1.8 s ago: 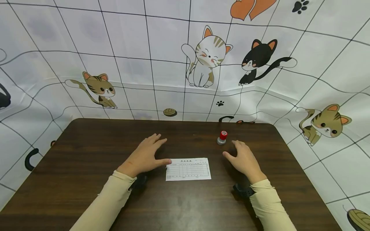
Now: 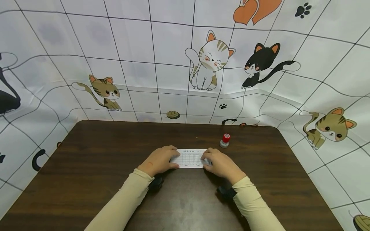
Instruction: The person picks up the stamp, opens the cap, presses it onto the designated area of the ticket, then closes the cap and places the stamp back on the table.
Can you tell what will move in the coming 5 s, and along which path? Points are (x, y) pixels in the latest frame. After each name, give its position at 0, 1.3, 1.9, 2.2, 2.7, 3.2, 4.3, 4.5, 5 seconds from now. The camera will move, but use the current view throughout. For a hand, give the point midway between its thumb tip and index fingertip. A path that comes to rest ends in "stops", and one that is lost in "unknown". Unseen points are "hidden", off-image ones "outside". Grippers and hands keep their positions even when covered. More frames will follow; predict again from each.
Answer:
red-handled stamp: (226, 139) (227, 143) (225, 142) (224, 142) (222, 140) (214, 139) (198, 148) (197, 149) (194, 151)
gray round stamp cap: (224, 144) (224, 148) (221, 147) (220, 145) (217, 141) (208, 140) (189, 147) (187, 149) (184, 151)
left hand: (178, 160) (177, 154) (177, 153) (177, 152) (177, 151) (177, 148) (182, 147) (182, 148) (183, 150)
right hand: (201, 162) (223, 141) (222, 141) (223, 141) (221, 140) (215, 141) (198, 150) (197, 152) (194, 154)

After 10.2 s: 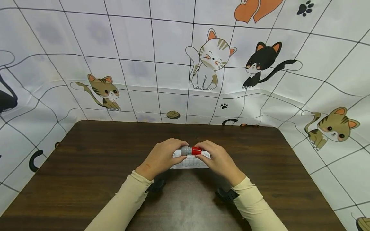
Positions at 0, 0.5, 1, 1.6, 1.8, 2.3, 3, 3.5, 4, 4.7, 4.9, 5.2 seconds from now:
red-handled stamp: (195, 151) (196, 150) (196, 148) (199, 145) (200, 145) (203, 143) (207, 139) (210, 138) (213, 137) (216, 138) stops
gray round stamp cap: (184, 151) (183, 150) (181, 147) (178, 144) (177, 143) (177, 142) (173, 139) (169, 138) (164, 138) (155, 139) (154, 140) (152, 138)
left hand: (184, 151) (184, 150) (182, 148) (179, 144) (178, 144) (178, 141) (174, 139) (169, 137) (164, 138) (154, 139) (153, 140) (150, 138)
right hand: (193, 152) (194, 151) (196, 150) (199, 147) (200, 146) (203, 144) (207, 141) (209, 139) (212, 138) (215, 139) stops

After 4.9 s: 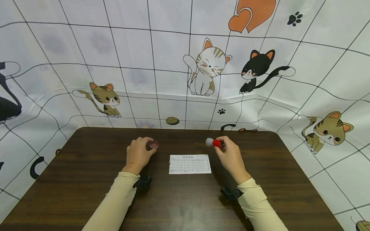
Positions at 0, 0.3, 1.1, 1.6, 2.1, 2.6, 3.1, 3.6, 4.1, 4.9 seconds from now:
left hand: (152, 145) (150, 143) (149, 146) (149, 147) (149, 146) (170, 159) (172, 165) (171, 164) (172, 162) (172, 160)

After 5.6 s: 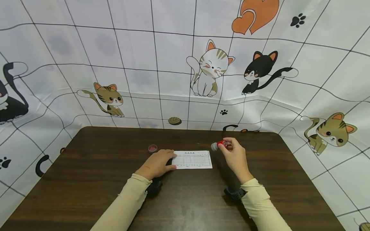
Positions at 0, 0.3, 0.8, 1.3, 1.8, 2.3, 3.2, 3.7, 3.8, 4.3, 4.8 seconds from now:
red-handled stamp: (219, 145) (217, 145) (212, 147) (206, 152) (205, 154) stops
right hand: (218, 142) (215, 143) (209, 145) (203, 149) (201, 151) (200, 152) (201, 154) stops

